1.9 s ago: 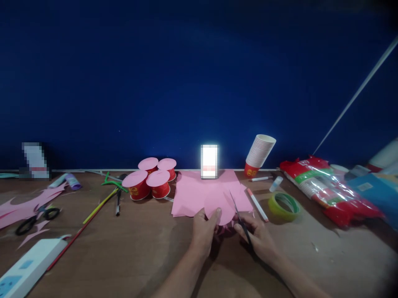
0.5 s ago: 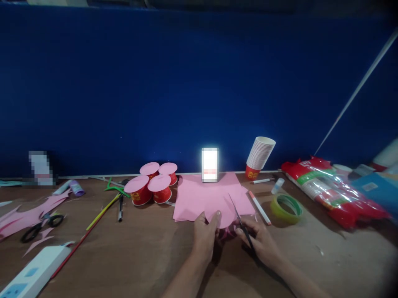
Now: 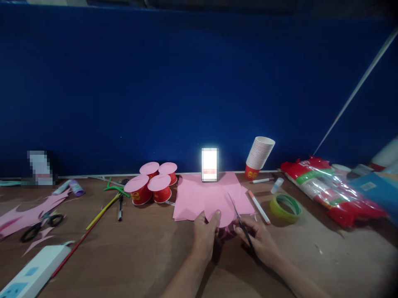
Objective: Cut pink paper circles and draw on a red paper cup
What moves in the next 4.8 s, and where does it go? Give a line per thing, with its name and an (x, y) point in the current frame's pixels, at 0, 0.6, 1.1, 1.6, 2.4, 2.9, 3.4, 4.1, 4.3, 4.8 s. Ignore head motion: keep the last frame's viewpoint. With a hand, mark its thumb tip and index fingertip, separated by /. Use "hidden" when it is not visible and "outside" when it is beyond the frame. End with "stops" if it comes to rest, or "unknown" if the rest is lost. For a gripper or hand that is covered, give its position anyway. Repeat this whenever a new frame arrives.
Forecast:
left hand: (221, 209)/(219, 215) (220, 209)/(219, 214) (221, 210)/(219, 213) (224, 213)/(221, 216) (228, 217)/(223, 216) (224, 212)/(219, 216) stops
right hand: (235, 229)/(237, 234) (236, 228)/(236, 232) (235, 229)/(236, 234) (235, 229)/(238, 233) (236, 228)/(237, 232) (236, 228)/(232, 225) (235, 229)/(232, 224) (236, 228)/(235, 230) stops

